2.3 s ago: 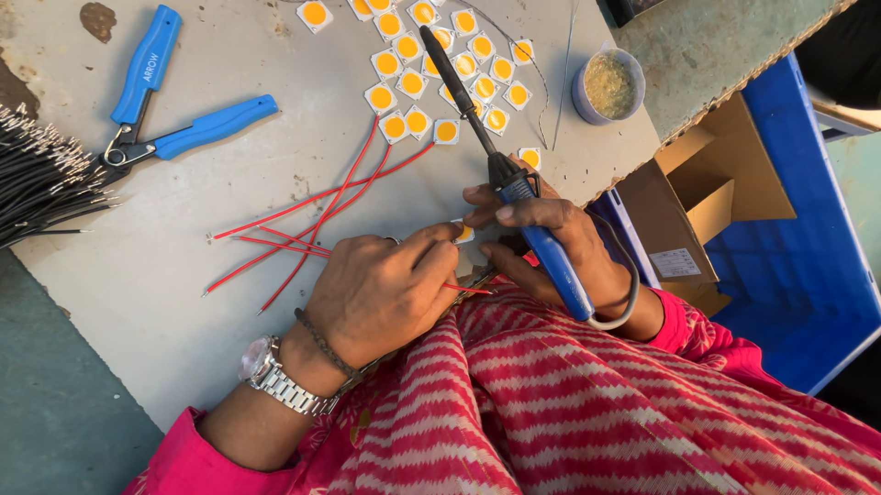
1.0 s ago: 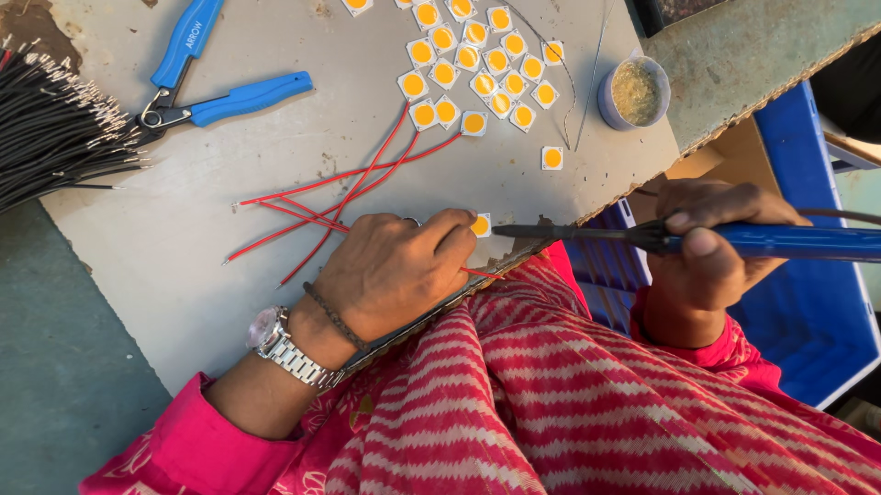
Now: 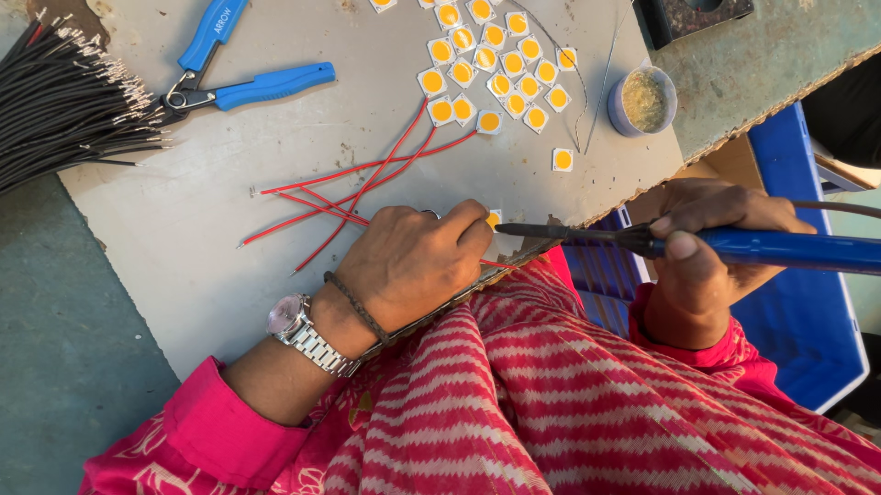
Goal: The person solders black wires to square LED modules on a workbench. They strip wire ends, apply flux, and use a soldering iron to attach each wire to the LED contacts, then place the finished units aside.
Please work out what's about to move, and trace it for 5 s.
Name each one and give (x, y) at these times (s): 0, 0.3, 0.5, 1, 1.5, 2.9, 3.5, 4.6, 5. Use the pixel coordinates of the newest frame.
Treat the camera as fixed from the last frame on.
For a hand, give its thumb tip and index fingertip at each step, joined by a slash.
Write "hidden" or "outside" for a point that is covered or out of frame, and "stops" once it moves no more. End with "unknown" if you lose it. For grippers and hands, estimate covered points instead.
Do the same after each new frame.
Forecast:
blue soldering iron: (695, 243) (700, 248) (700, 252) (707, 255) (684, 163) (596, 211) (704, 254) (703, 261) (704, 262)
square yellow LED module: (493, 220) (496, 221) (499, 227) (494, 238) (492, 241) (482, 130) stops
square yellow LED module: (562, 159) (562, 159) (562, 159) (562, 159) (562, 159) (492, 235) stops
red wire: (489, 263) (493, 265) (497, 272) (491, 279) (476, 277) (381, 199) stops
red wire: (352, 217) (352, 217) (352, 217) (352, 217) (352, 217) (348, 235) (360, 238) stops
left hand: (465, 250)/(467, 238) (471, 255)/(470, 243) (473, 262)/(472, 250) (469, 271)/(470, 255) (470, 274)/(461, 261) (466, 260)/(470, 246) (466, 264)/(471, 252) (475, 268)/(479, 254) (474, 262)/(475, 252)
right hand: (675, 232)/(679, 224) (661, 238)/(663, 234) (658, 244)/(658, 235) (702, 250)/(715, 234) (646, 179)/(659, 158) (566, 236)/(592, 196) (696, 250)/(693, 246) (675, 254)/(669, 246) (672, 250)/(669, 245)

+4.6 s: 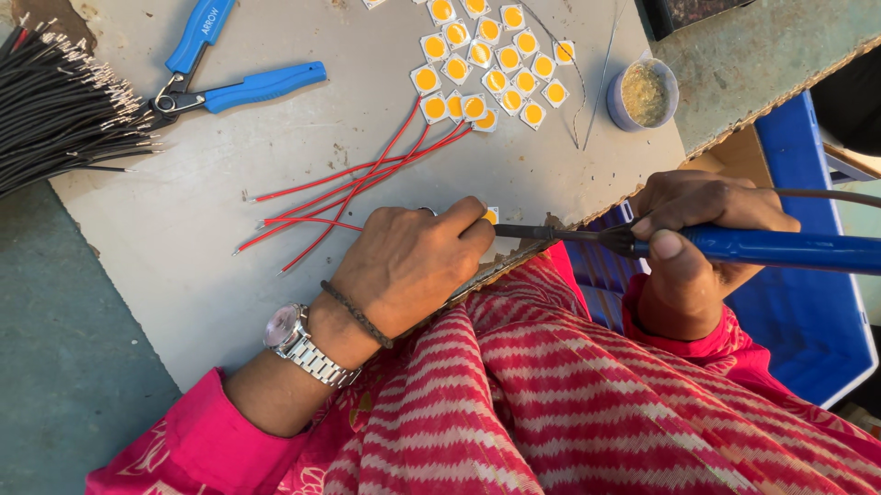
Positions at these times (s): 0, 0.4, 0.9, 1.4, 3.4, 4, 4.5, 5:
blue soldering iron: (692, 243) (693, 244) (717, 211) (718, 197) hidden outside outside hidden
square yellow LED module: (490, 216) (486, 214) (486, 217) (452, 122) hidden hidden hidden hidden
bunch of LED modules with red wires: hidden hidden hidden hidden outside (435, 11) (467, 97) (411, 176)
left hand: (465, 249)/(469, 235) (464, 244)/(465, 233) (462, 248)/(463, 237) (422, 185)/(378, 154) outside (408, 57)/outside (359, 207)/(288, 126) (244, 137)/(321, 102)
right hand: (665, 235)/(660, 227) (662, 231)/(660, 226) (752, 198)/(746, 196) (757, 183)/(746, 181) outside (406, 117)/(347, 69) (444, 124)/(438, 166) (416, 212)/(408, 200)

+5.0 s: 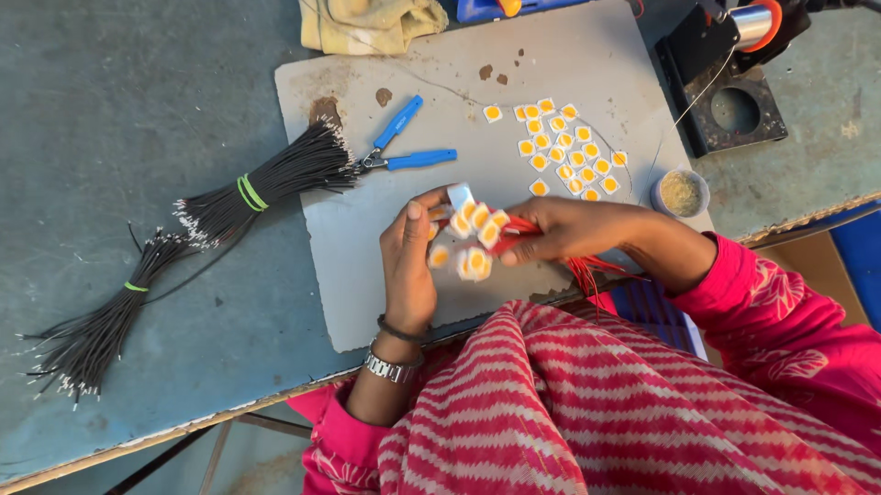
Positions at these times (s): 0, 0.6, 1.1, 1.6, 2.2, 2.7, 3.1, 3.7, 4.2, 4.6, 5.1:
bunch of LED modules with red wires: (507, 234) (492, 227) (480, 208) (473, 195) (488, 213) stops
thin black wire bundle with green band: (127, 300) (127, 300) (130, 299) (124, 280) (45, 245) (190, 272) (319, 298) (384, 294) (393, 295) (400, 299) (398, 304)
left hand: (413, 202)/(453, 188) (472, 221)/(469, 192) (227, 199)/(223, 193) (112, 264)/(92, 252) (55, 238)/(35, 246) (236, 257)/(204, 256) (343, 295)/(328, 303) (375, 288)/(402, 245) (368, 278)/(401, 259) (375, 284)/(408, 273) (371, 286)/(408, 268)
right hand: (502, 266)/(496, 259) (486, 244)/(477, 213) (479, 234)/(451, 186) (483, 239)/(451, 159) (523, 271)/(485, 205) (441, 367)/(387, 334) (428, 244)/(397, 226) (488, 197)/(472, 210) (407, 265)/(400, 242) (386, 279)/(397, 251) (397, 269)/(390, 255)

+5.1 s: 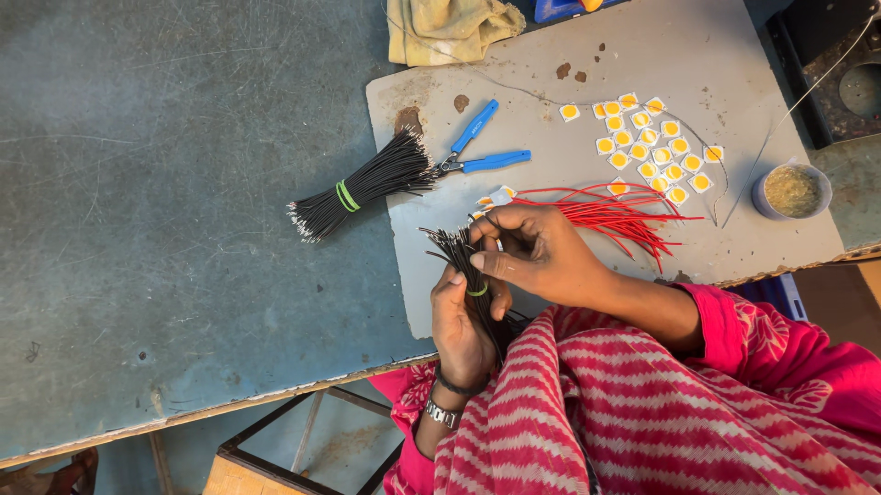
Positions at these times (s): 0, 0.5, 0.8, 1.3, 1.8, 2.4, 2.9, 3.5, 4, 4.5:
handful of loose black wires: hidden hidden hidden hidden (685, 176) (557, 240) (554, 238) (700, 155) (551, 247) (545, 250)
left hand: (454, 275)/(488, 260) (455, 275)/(490, 264) (461, 274)/(495, 262) (475, 274)/(503, 251) (466, 271)/(498, 229) (485, 294)/(510, 289) (485, 289)/(508, 284) (492, 290)/(516, 289) (495, 295)/(519, 286) (506, 289)/(525, 284)
right hand: (478, 260)/(472, 247) (481, 257)/(475, 246) (484, 244)/(473, 223) (499, 203)/(495, 208) (733, 92)/(696, 128) (510, 247)/(499, 237) (512, 250)/(511, 246) (746, 70)/(722, 87) (509, 269)/(494, 245) (507, 255)/(509, 262)

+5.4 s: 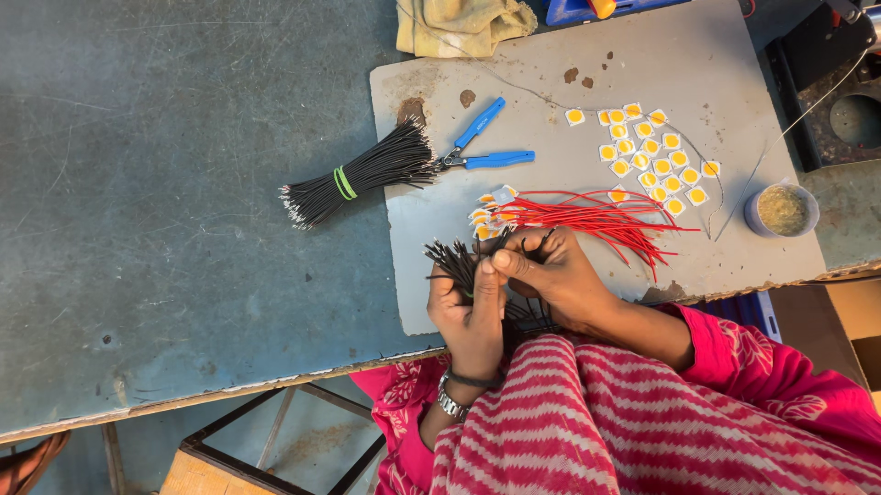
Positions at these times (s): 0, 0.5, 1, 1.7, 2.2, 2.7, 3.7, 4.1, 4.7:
thin black wire bundle with green band: (471, 282) (473, 279) (470, 281) (407, 326) (246, 290) stops
handful of loose black wires: (523, 261) (525, 264) (515, 267) (686, 153) (544, 238) (575, 260) (296, 44) (529, 233) (554, 255)
left hand: (485, 265)/(481, 265) (489, 266)/(486, 256) (474, 265)/(479, 264) (419, 330)/(415, 311) (565, 245)/(530, 177) (555, 258)/(578, 262) (315, 58)/(330, 74) (530, 240)/(535, 239) (561, 263)/(562, 266)
right hand: (501, 257)/(499, 271) (504, 249)/(487, 257) (499, 244)/(484, 256) (743, 64)/(722, 100) (557, 196)/(533, 226) (593, 220)/(573, 258) (550, 363)/(484, 297) (601, 230)/(618, 176) (568, 256)/(563, 196)

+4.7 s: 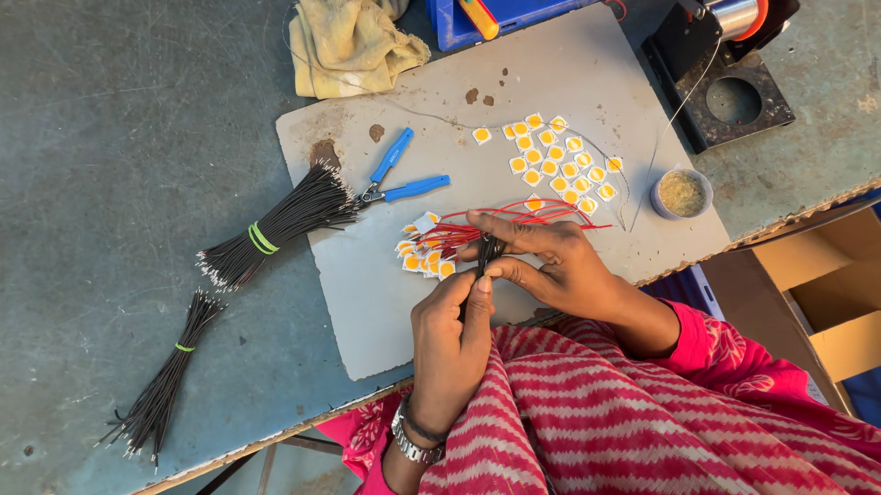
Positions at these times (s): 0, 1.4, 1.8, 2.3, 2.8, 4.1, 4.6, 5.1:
handful of loose black wires: (479, 272) (477, 278) (473, 289) (403, 286) (295, 277) (326, 258) (311, 259) (339, 301)
left hand: (486, 280)/(490, 281) (484, 283)/(493, 273) (485, 285)/(491, 277) (399, 272)/(422, 268) (213, 248)/(235, 231) (238, 231)/(256, 205) (225, 239)/(240, 213) (343, 285)/(360, 279)
right hand: (492, 271)/(475, 214) (491, 272)/(472, 216) (481, 269)/(460, 244) (436, 163)/(414, 138) (427, 254)/(405, 249) (433, 272)/(400, 262) (431, 278)/(395, 262) (414, 194)/(365, 148)

